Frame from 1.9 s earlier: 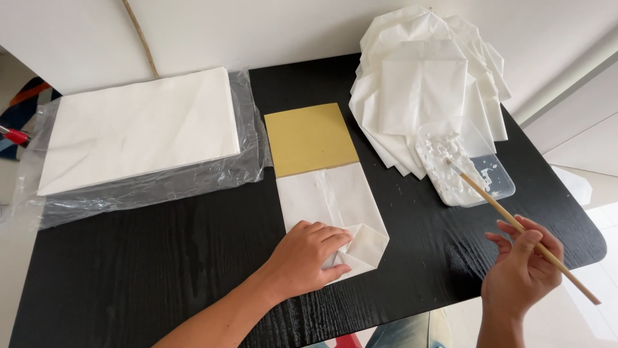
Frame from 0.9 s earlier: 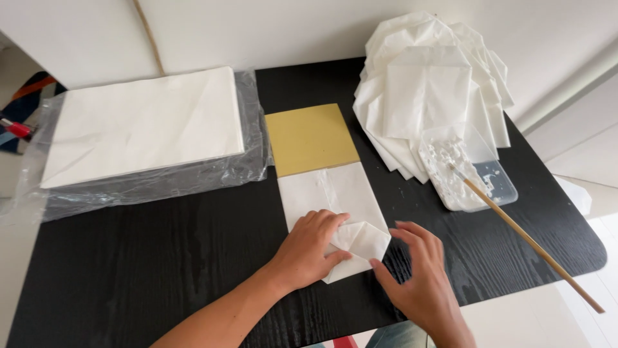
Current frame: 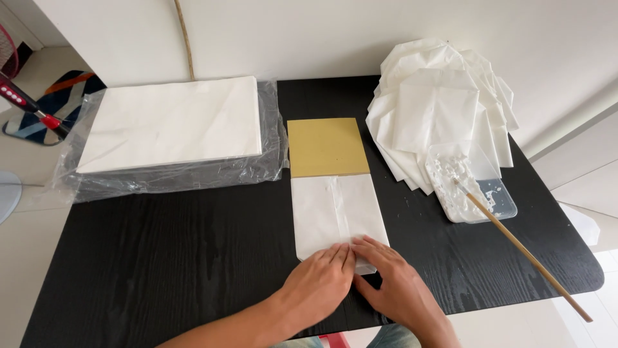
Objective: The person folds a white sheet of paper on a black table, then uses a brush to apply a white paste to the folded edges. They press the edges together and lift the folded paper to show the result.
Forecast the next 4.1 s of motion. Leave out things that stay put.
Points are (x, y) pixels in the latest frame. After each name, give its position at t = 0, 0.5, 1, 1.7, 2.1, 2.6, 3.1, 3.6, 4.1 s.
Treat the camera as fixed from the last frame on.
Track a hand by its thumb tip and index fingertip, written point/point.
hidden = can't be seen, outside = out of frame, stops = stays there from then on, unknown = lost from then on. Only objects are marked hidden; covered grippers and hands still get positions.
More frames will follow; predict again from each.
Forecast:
folded white paper bag: (338, 222) (338, 245) (336, 250) (334, 246) (332, 248) (333, 251) (331, 256) (331, 256) (331, 245)
yellow cardboard template: (328, 151) (339, 167) (332, 170) (332, 170) (332, 170) (332, 170) (332, 170) (332, 170) (327, 174)
left hand: (344, 273)/(354, 250) (341, 314)/(342, 280) (339, 319)/(335, 289) (327, 308)/(326, 278) (351, 297)/(334, 250) (337, 268)/(317, 234) (332, 275)/(316, 238) (330, 284)/(334, 246) (343, 274)/(341, 252)
right hand: (355, 276)/(351, 245) (338, 327)/(343, 278) (341, 326)/(341, 295) (328, 328)/(334, 285) (358, 294)/(349, 267) (340, 272)/(344, 237) (332, 266)/(323, 232) (328, 235)/(317, 207) (323, 154)/(334, 140)

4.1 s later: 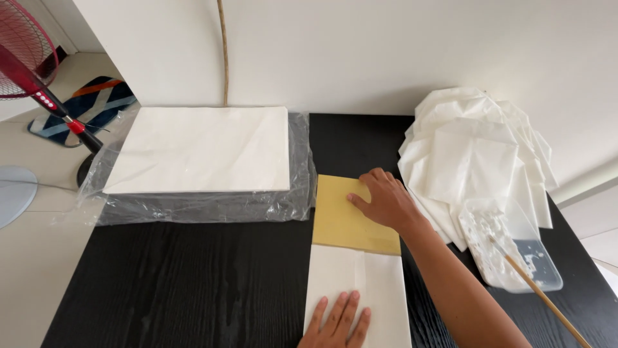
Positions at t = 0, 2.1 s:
folded white paper bag: (356, 300) (298, 326)
yellow cardboard template: (354, 218) (346, 269)
left hand: (368, 335)/(367, 310) outside/(270, 327)
right hand: (351, 197)/(362, 183) (366, 235)/(390, 232)

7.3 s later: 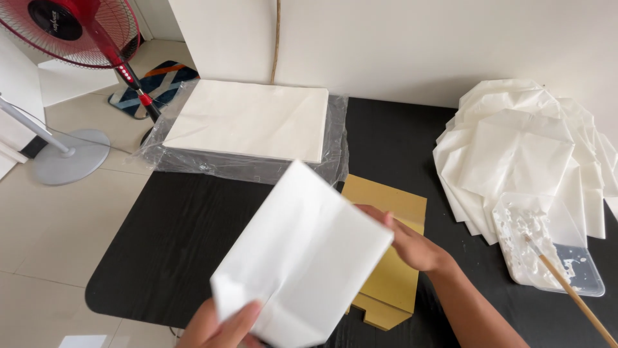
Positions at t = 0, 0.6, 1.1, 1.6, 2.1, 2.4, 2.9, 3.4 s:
folded white paper bag: (299, 256) (375, 190) (384, 184) (383, 176) (377, 171) (370, 177) (369, 210) (381, 202)
left hand: (252, 319)/(256, 302) (338, 219)/(334, 237) (340, 209)/(352, 233) (333, 201)/(344, 220) (329, 194)/(335, 216) (329, 194)/(333, 217) (329, 200)/(329, 220) (343, 208)/(342, 198)
right hand: (385, 211)/(341, 208) (389, 199)/(384, 198) (420, 184)/(418, 197) (415, 205)/(415, 210) (409, 213)/(409, 219) (403, 214)/(400, 216) (395, 208)/(393, 212) (415, 182)/(411, 191)

